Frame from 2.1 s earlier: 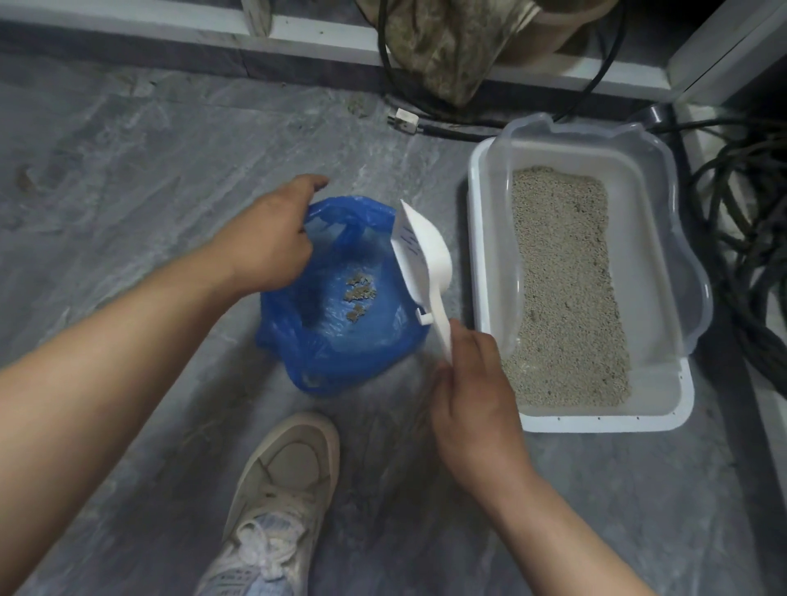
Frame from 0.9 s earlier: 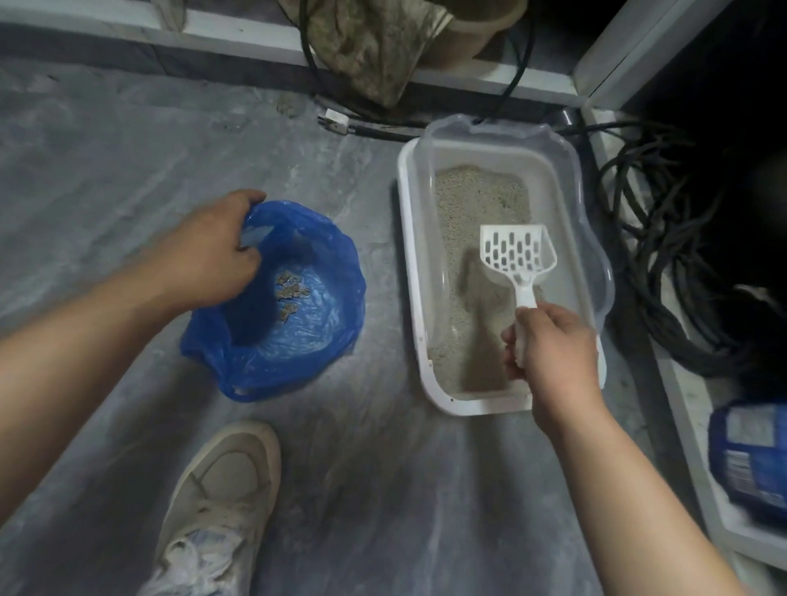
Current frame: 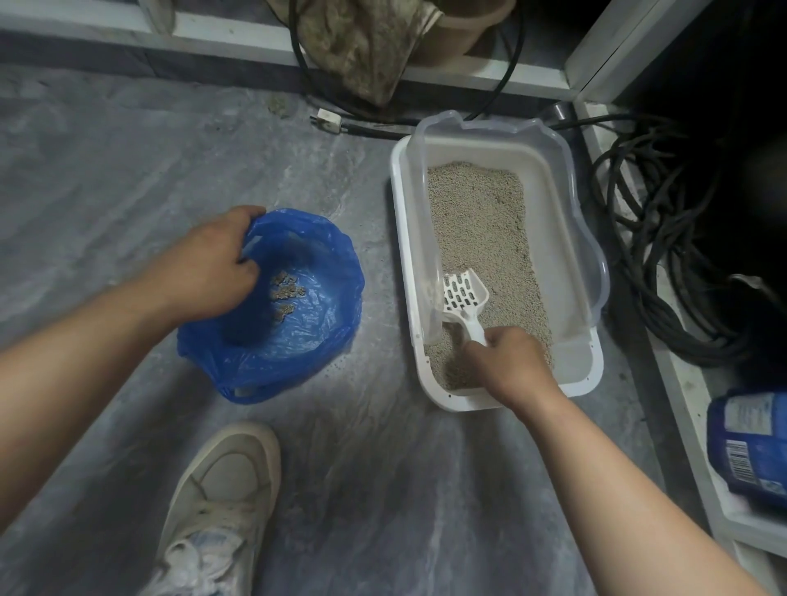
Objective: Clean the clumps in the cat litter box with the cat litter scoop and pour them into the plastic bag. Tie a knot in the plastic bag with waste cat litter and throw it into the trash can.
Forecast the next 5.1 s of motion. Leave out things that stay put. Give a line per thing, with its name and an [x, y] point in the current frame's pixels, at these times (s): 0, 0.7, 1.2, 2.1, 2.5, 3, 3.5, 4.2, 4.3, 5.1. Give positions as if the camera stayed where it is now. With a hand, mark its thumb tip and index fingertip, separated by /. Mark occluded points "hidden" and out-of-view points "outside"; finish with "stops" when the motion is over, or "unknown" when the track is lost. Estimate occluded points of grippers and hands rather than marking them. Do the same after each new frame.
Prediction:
white slotted litter scoop: [465, 305] [519, 314] stops
left hand: [246, 260]/[256, 208] [248, 258]/[241, 192] [230, 352]/[189, 350] unknown
right hand: [466, 339]/[487, 365] [472, 270]/[495, 251] [297, 249]/[309, 244] unknown

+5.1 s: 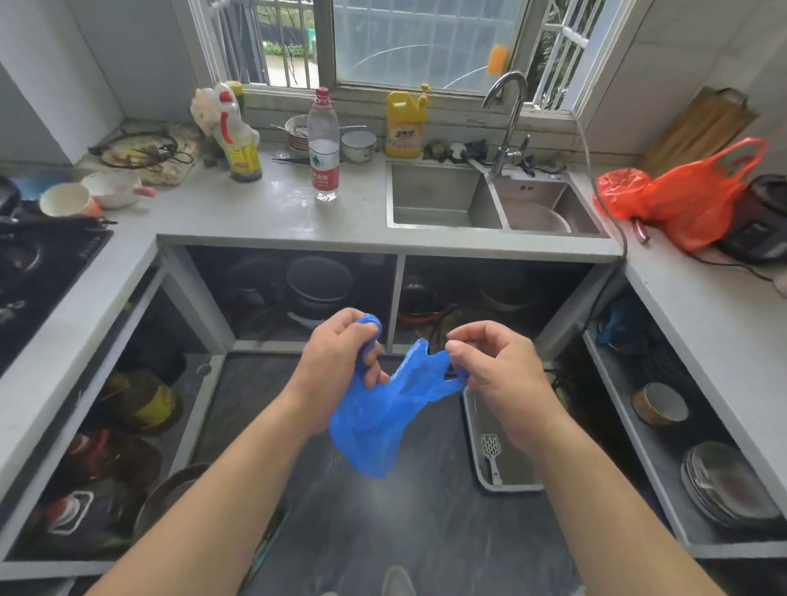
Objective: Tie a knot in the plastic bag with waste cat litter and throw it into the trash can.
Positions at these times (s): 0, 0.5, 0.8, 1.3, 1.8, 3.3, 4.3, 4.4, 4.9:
blue plastic bag: [384, 406] [499, 422] [493, 393] [451, 329] [453, 318] [500, 314] [490, 329] [483, 333] [388, 383]
left hand: [375, 331]/[371, 342] [522, 367]/[525, 356] [517, 331]/[523, 345] [462, 285]/[474, 285] [469, 271]/[479, 273] [500, 279]/[515, 261] [465, 290]/[472, 296] [445, 302]/[451, 310] [289, 383]/[301, 384]
right hand: [452, 346]/[450, 341] [521, 338]/[508, 336] [529, 341]/[517, 328] [484, 303]/[482, 307] [487, 290]/[486, 284] [513, 284]/[516, 267] [537, 321]/[527, 326] [530, 331]/[519, 337] [471, 377]/[460, 378]

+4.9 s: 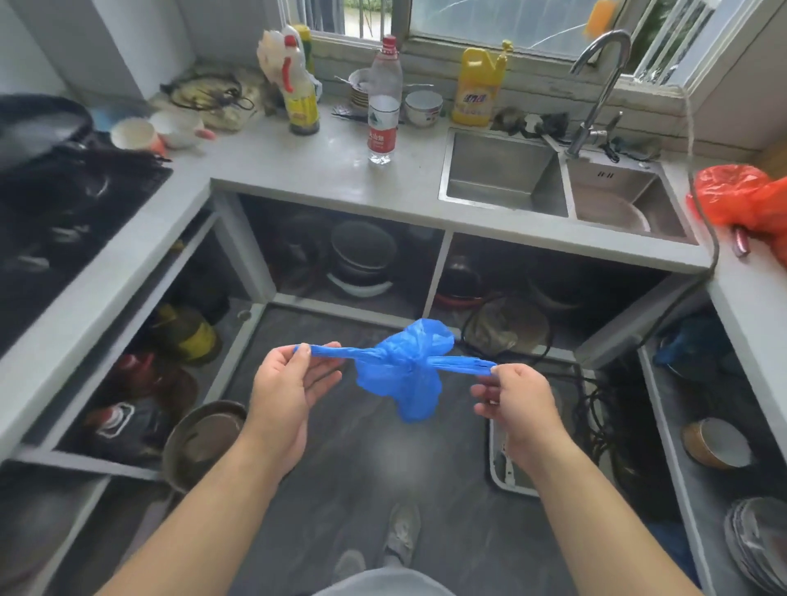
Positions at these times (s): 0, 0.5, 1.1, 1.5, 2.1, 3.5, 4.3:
blue plastic bag: [406, 366] [374, 395] [371, 402] [301, 531] outside outside outside
left hand: [302, 347]/[315, 350] [228, 408]/[242, 408] [355, 425]/[358, 421] [259, 595]/[257, 571] outside outside outside
right hand: [499, 377]/[486, 376] [448, 393]/[434, 390] [422, 405]/[424, 414] [298, 587]/outside outside outside outside

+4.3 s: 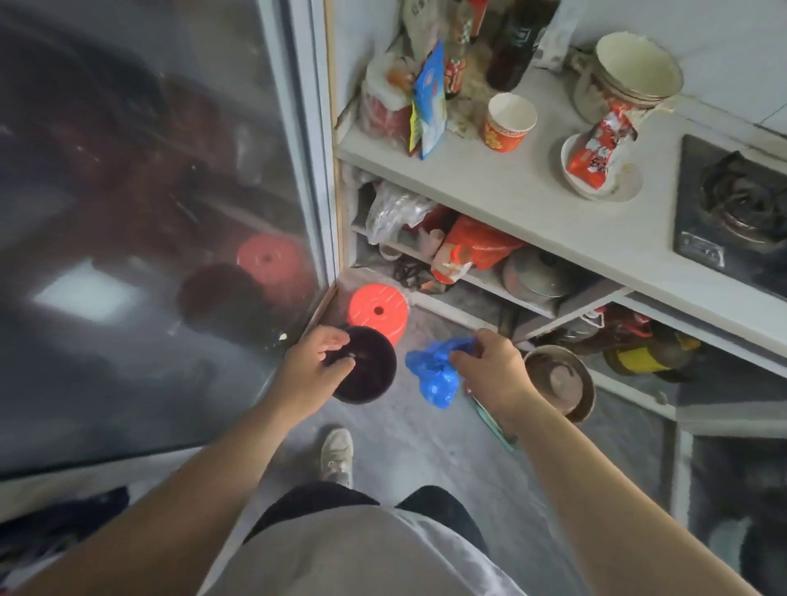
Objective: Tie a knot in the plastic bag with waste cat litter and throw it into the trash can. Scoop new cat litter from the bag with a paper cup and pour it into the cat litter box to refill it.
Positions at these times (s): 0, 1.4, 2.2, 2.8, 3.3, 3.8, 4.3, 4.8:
blue plastic bag: [437, 371] [355, 360] [373, 353] [373, 353] hidden hidden hidden hidden
left hand: [347, 364]/[348, 343] [332, 317]/[335, 309] [369, 315]/[375, 301] [474, 446]/[491, 429] outside outside outside outside
right hand: [457, 357]/[468, 362] [378, 335]/[374, 332] [420, 326]/[423, 314] [514, 500]/[547, 483] outside outside outside outside

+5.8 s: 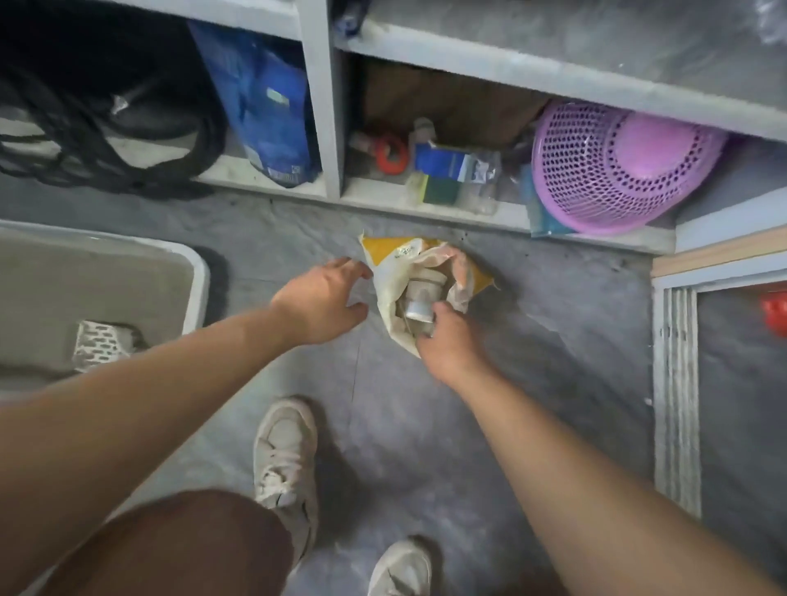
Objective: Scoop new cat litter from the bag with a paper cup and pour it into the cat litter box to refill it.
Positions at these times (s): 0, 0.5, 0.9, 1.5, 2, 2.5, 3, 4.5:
white slotted litter scoop: [103, 347] [103, 347] [103, 347] [103, 347] [103, 347] [103, 347] [103, 347] [61, 353]
white paper cup: [422, 299] [417, 290] [417, 303] [416, 294] [421, 303] [419, 293] [342, 291] [124, 312]
left hand: [367, 305]/[369, 271] [402, 302]/[395, 248] [390, 296]/[393, 255] [394, 297]/[397, 254] [401, 301]/[396, 256] [391, 305]/[396, 256] [316, 312]/[315, 262] [139, 367]/[126, 347]
right hand: [420, 331]/[427, 307] [413, 291]/[430, 270] [418, 316]/[436, 283] [420, 307]/[432, 281] [412, 327]/[454, 291] [407, 318]/[435, 293] [333, 318]/[358, 291] [127, 338]/[141, 298]

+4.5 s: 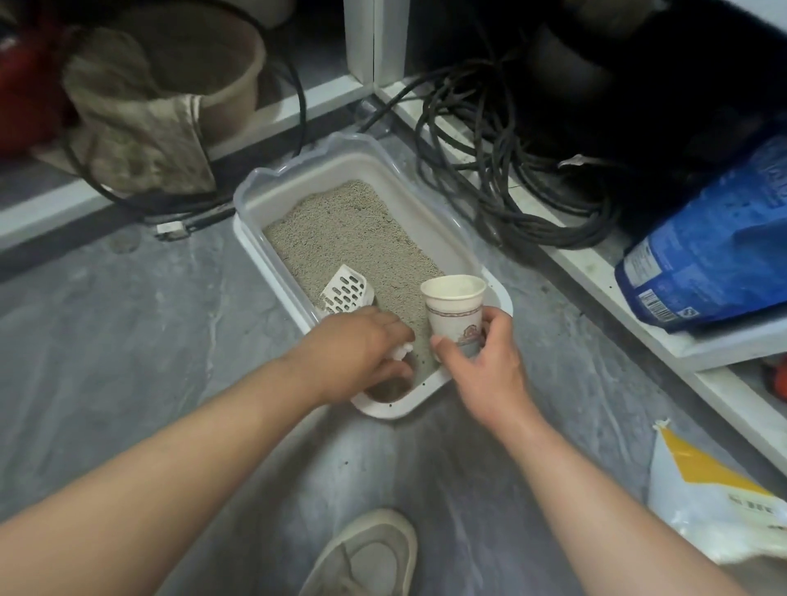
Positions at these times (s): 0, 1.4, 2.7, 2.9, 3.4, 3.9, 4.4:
white slotted litter scoop: [348, 297] [304, 263] stops
white paper cup: [455, 315] [421, 317] [437, 351] [434, 357] [433, 323] [445, 306] [483, 332]
left hand: [413, 372]/[406, 341] [352, 322]/[340, 322] stops
right hand: [435, 339]/[472, 314] [411, 345]/[432, 312] [428, 375]/[449, 340] [427, 382]/[446, 346] [424, 344]/[448, 316] [433, 325]/[464, 302] [470, 348]/[501, 335]

